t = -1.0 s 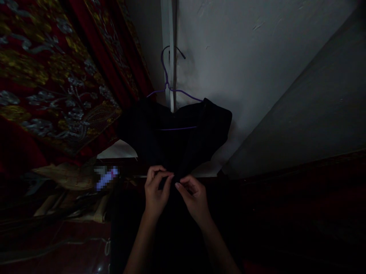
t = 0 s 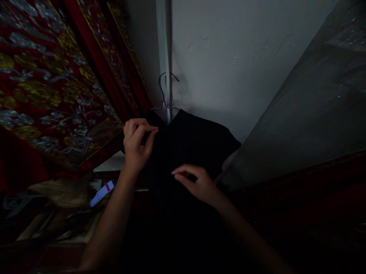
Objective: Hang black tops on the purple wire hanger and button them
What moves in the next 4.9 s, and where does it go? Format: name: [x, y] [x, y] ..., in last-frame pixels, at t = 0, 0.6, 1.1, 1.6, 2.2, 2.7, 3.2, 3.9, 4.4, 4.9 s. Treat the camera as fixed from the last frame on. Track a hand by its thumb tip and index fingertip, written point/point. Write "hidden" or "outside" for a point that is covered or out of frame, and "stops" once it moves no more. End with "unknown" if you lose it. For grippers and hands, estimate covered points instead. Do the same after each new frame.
black top: [176, 164] [171, 168] [174, 169] [178, 168] [191, 163] [175, 182] [157, 208] [175, 223] [182, 195] [167, 193]
left hand: [155, 130]/[155, 130] [156, 134]/[157, 135] [162, 151]/[164, 151] [175, 171]/[177, 170] [155, 134]/[146, 116] [139, 134]/[143, 133] [136, 174]/[138, 173] [166, 179]/[173, 176] [168, 189]/[166, 189] [142, 179]/[136, 184]
right hand: [176, 175]/[171, 175] [161, 132]/[165, 136] [165, 116]/[168, 122] [201, 118]/[202, 126] [270, 113]/[263, 123] [221, 165]/[220, 172] [169, 182]/[170, 178] [167, 196]/[169, 194] [184, 145]/[173, 140] [182, 140]/[179, 146]

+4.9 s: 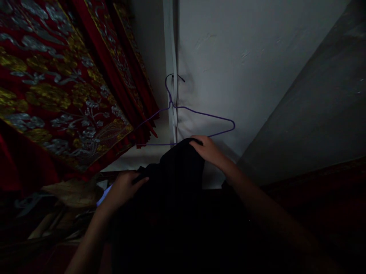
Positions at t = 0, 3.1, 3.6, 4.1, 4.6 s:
black top: [174, 194] [194, 160] [167, 200] [176, 203] [180, 166]
purple wire hanger: [175, 123] [164, 102] [138, 164] [170, 170] [202, 114]
left hand: [149, 180]/[143, 185] [128, 123]/[130, 130] [152, 139]/[156, 149] [187, 142]/[207, 164] [135, 140]/[148, 142]
right hand: [189, 141]/[186, 146] [269, 110]/[246, 92] [194, 213]/[172, 186] [171, 174]/[174, 149] [210, 142]/[223, 113]

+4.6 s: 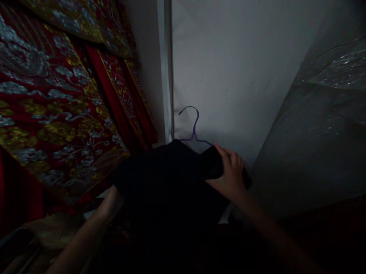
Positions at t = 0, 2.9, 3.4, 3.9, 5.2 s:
black top: [174, 198] [169, 200] [180, 206] [178, 195] [174, 199]
purple wire hanger: [193, 146] [176, 151] stops
right hand: [205, 171]/[215, 144] [185, 214]/[187, 230] [181, 226]/[181, 238] [188, 177]/[185, 188] [176, 183]/[177, 193]

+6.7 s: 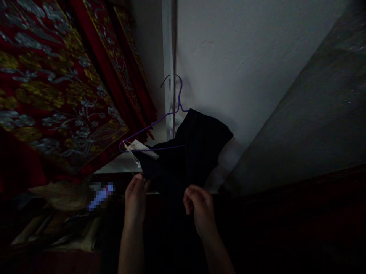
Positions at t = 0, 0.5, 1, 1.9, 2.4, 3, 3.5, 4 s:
black top: [177, 175] [174, 177] [174, 179] [161, 226] [163, 239] [184, 213] [162, 188] [164, 185]
left hand: [143, 175]/[144, 175] [139, 181]/[140, 186] [137, 187]/[140, 193] [153, 193]/[155, 194] [162, 193]/[167, 194] [158, 212]/[161, 209] [134, 171]/[134, 170] [135, 162]/[131, 167]
right hand: [185, 188]/[185, 203] [189, 185]/[190, 198] [199, 182]/[200, 191] [168, 206]/[170, 183] [155, 207]/[150, 202] [185, 165]/[185, 159] [185, 145]/[179, 140] [189, 143]/[194, 151]

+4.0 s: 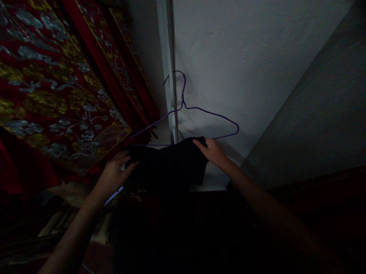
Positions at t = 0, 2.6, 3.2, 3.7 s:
black top: [169, 183] [191, 177] [204, 177] [178, 220]
purple wire hanger: [183, 123] [174, 117] [198, 109] [145, 173]
left hand: [139, 162]/[136, 166] [139, 126]/[137, 126] [172, 104]/[170, 106] [156, 139]/[163, 148]
right hand: [192, 140]/[197, 148] [244, 132]/[236, 137] [266, 152]/[264, 151] outside/[223, 236]

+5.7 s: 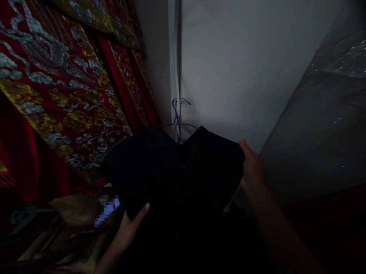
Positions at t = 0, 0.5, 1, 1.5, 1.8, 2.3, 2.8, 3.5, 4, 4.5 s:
black top: [174, 186] [163, 195] [163, 192] [162, 192] [170, 183] [181, 181] [177, 181] [175, 180] [182, 188] [180, 186]
right hand: [237, 140]/[230, 144] [209, 199]/[210, 191] [176, 197]/[176, 198] [183, 199]/[185, 205] [191, 203]/[191, 208] [190, 205]/[192, 211] [186, 191]/[184, 194] [186, 151]/[185, 154] [182, 154]/[187, 161] [184, 152]/[189, 158]

